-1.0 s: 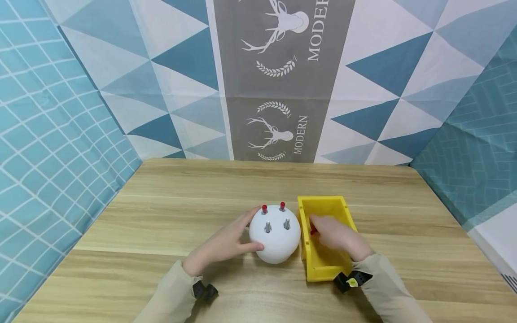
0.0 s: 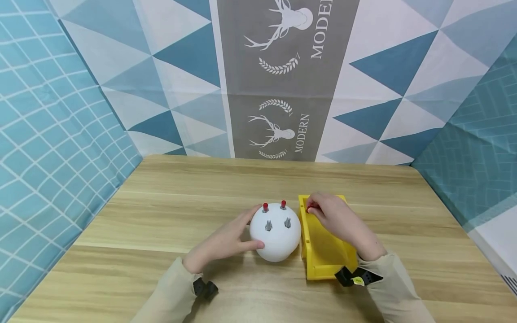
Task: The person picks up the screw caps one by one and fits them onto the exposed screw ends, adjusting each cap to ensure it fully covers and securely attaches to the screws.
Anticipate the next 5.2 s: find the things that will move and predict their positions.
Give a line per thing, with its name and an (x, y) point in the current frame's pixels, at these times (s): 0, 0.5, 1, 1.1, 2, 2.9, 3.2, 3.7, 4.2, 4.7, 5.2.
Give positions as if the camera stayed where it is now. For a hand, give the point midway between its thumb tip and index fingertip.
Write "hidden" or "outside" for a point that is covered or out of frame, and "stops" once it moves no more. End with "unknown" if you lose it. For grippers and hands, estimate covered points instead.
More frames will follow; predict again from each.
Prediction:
red screw cap: (309, 208) (297, 210) (286, 209) (281, 212) (269, 218) hidden hidden hidden hidden hidden hidden
right hand: (304, 212) (292, 213) (280, 214) (276, 216) (262, 223) (264, 227) (264, 229) stops

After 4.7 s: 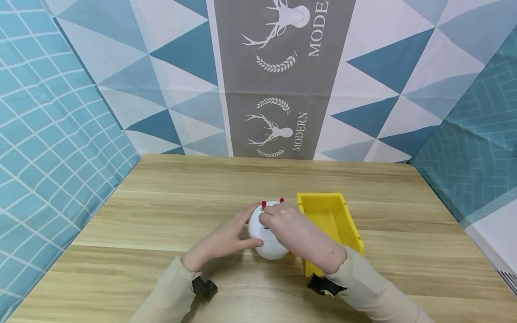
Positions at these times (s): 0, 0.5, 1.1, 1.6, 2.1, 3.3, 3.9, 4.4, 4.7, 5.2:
right hand: (262, 231) (260, 229) (256, 222) (258, 223) (261, 223) (293, 207) (304, 201) (307, 202) (306, 203) (303, 206)

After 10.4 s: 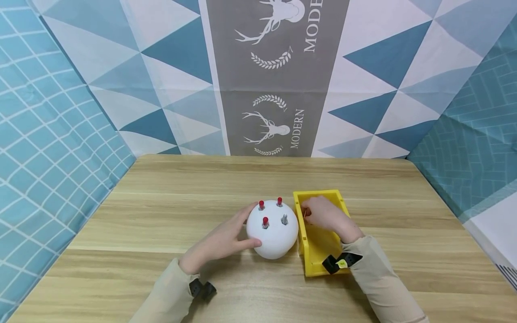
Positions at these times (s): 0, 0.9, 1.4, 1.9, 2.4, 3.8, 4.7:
red screw cap: (307, 213) (305, 217) (301, 215) (296, 214) (289, 212) (285, 215) (285, 217)
right hand: (299, 219) (301, 217) (297, 215) (292, 214) (285, 212) (279, 216) (279, 219)

